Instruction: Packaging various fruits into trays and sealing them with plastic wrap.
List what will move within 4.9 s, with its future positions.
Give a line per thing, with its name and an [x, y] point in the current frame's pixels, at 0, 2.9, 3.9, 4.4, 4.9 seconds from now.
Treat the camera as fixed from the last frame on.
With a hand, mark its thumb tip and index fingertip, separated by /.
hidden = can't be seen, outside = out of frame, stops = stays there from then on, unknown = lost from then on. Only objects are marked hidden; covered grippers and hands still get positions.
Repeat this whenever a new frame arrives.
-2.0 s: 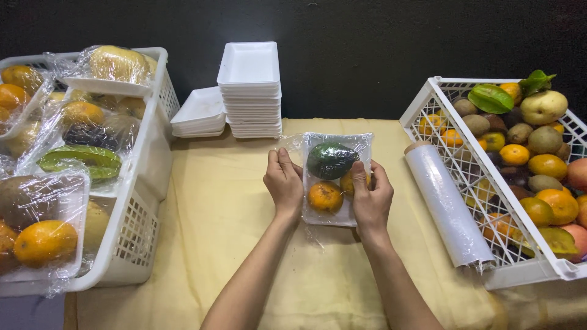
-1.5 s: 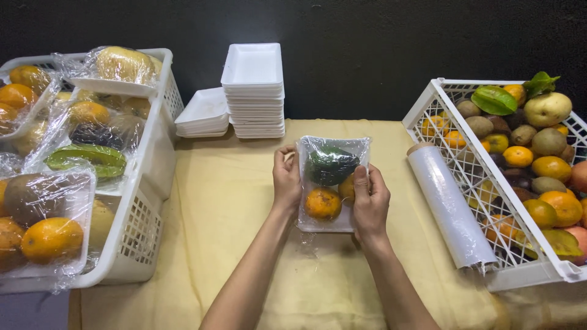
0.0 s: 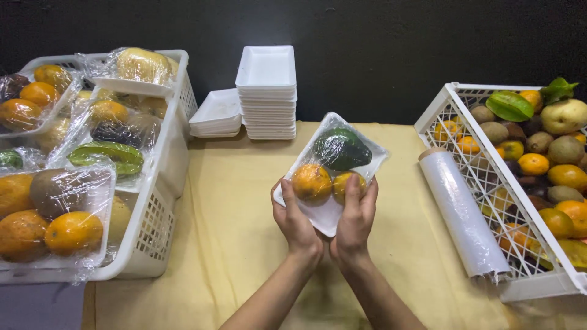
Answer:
plastic-wrapped tray of avocado and oranges: [330, 172] [24, 103] [24, 103] [24, 103] hidden
white foam tray: [267, 67] [267, 67] [264, 62] [298, 60] [325, 183]
left hand: [284, 179]/[292, 175] [54, 41]/[46, 20] [239, 78]/[242, 74] [255, 54]/[261, 57] [280, 163]/[282, 170]
right hand: [355, 172]/[363, 162] [328, 186]/[320, 179] [331, 183]/[323, 176] [357, 185]/[354, 173] [383, 166]/[387, 154]

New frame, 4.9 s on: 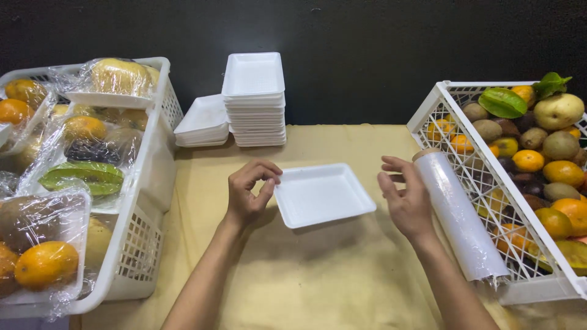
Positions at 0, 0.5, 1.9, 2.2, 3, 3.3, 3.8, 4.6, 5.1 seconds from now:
white foam tray: [323, 194] [317, 212] stops
bright orange tangerine: [572, 215] [572, 215] [572, 215] [572, 215] [572, 215] [577, 210] outside [362, 181] [292, 186]
left hand: [275, 178]/[278, 184] [273, 196]/[281, 186] [278, 186]/[280, 180] [278, 186]/[280, 180] [275, 191]/[280, 182] [276, 190]/[280, 182] [265, 179]/[270, 168] [358, 185]/[355, 152] [298, 204]/[284, 156]
right hand: [384, 175]/[387, 161] [355, 202]/[359, 178] [367, 195]/[365, 183] [380, 193]/[375, 184] [586, 178]/outside [562, 207]/[575, 199] [584, 189]/outside [358, 196]/[377, 161] [301, 200]/[304, 168]

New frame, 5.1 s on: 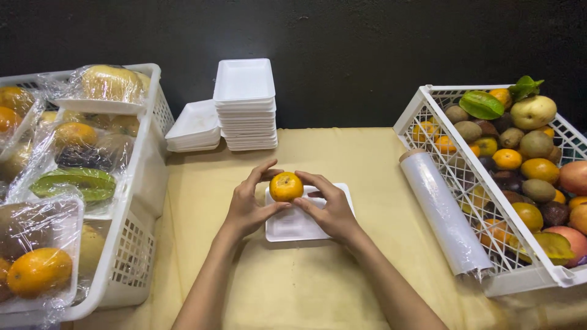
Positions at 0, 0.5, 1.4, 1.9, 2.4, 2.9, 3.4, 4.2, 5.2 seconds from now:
bright orange tangerine: [285, 187] [283, 195] [292, 199] [304, 200] [304, 200] [304, 200] [304, 200] [285, 199] [286, 202]
greenish-orange tangerine: [526, 216] [526, 216] [526, 216] [528, 212] [546, 184] [448, 177] [386, 176] [297, 225] [314, 199]
left hand: [291, 206]/[276, 160] [285, 216]/[280, 177] [291, 217]/[284, 176] [335, 198]/[336, 169] [443, 184]/[443, 158] [445, 180]/[449, 159] [396, 198]/[386, 150] [283, 208]/[287, 186] [284, 209]/[286, 188]
right hand: [294, 201]/[296, 171] [293, 209]/[291, 183] [526, 167]/[531, 138] [519, 223]/[523, 197] [552, 191]/[542, 156] [456, 199]/[457, 150] [387, 199]/[394, 156] [299, 240]/[296, 210] [312, 211]/[318, 185]

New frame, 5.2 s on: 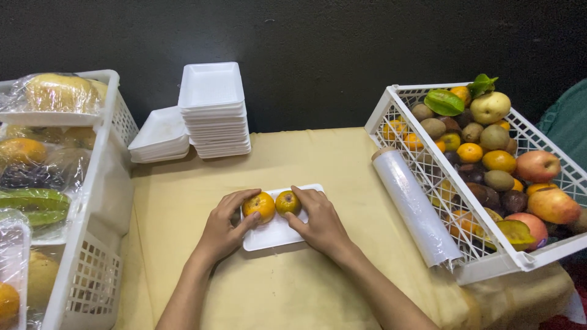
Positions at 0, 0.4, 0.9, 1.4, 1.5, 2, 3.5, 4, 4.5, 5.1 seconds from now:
round brown kiwi-like fruit: hidden hidden hidden hidden hidden [443, 131] [322, 217] stops
left hand: [258, 215]/[260, 192] [260, 214]/[260, 193] [259, 215]/[259, 191] [259, 215]/[257, 190] [258, 215]/[256, 191] [256, 211]/[252, 185] [311, 230]/[314, 203] [311, 239]/[312, 211] [314, 238]/[316, 207] [355, 215]/[358, 190]
right hand: [287, 214]/[292, 187] [340, 176]/[344, 151] [482, 116]/[481, 108] [433, 165]/[425, 154] [428, 169]/[433, 159] [442, 143]/[451, 122] [327, 226]/[325, 196] [327, 231]/[322, 208] [372, 218]/[365, 193] [501, 139]/[498, 126]

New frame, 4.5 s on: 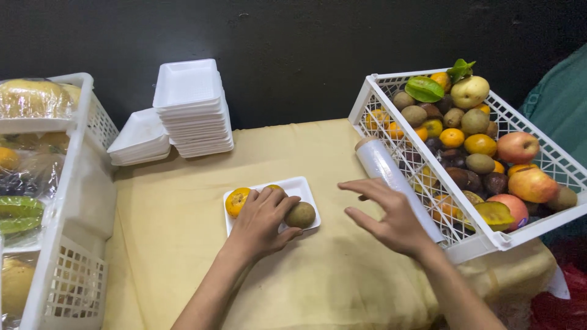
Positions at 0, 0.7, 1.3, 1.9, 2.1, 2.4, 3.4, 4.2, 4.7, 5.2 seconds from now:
dark brown pointed fruit: hidden hidden hidden [443, 112] [445, 105] [400, 137] [257, 232] [251, 233] [245, 239] [245, 239]
roll of plastic wrap: [394, 183] [394, 183] [394, 183] [394, 183] [394, 183] [394, 183] [394, 183] [394, 183] [376, 200] [344, 201]
left hand: [297, 232]/[298, 202] [331, 207]/[333, 182] [339, 187]/[344, 175] [342, 188]/[346, 176] [359, 186]/[363, 171] [375, 176]/[369, 142] [251, 243]/[256, 222] [245, 241]/[249, 225] [254, 237]/[257, 222] [314, 200]/[307, 178]
right hand: [349, 209]/[341, 184] [474, 124]/[471, 112] [418, 164]/[416, 156] [436, 121]/[450, 113] [449, 112]/[457, 93] [403, 142]/[399, 120] [267, 236]/[266, 222] [357, 179]/[355, 166] [369, 193]/[382, 171] [354, 197]/[357, 164]

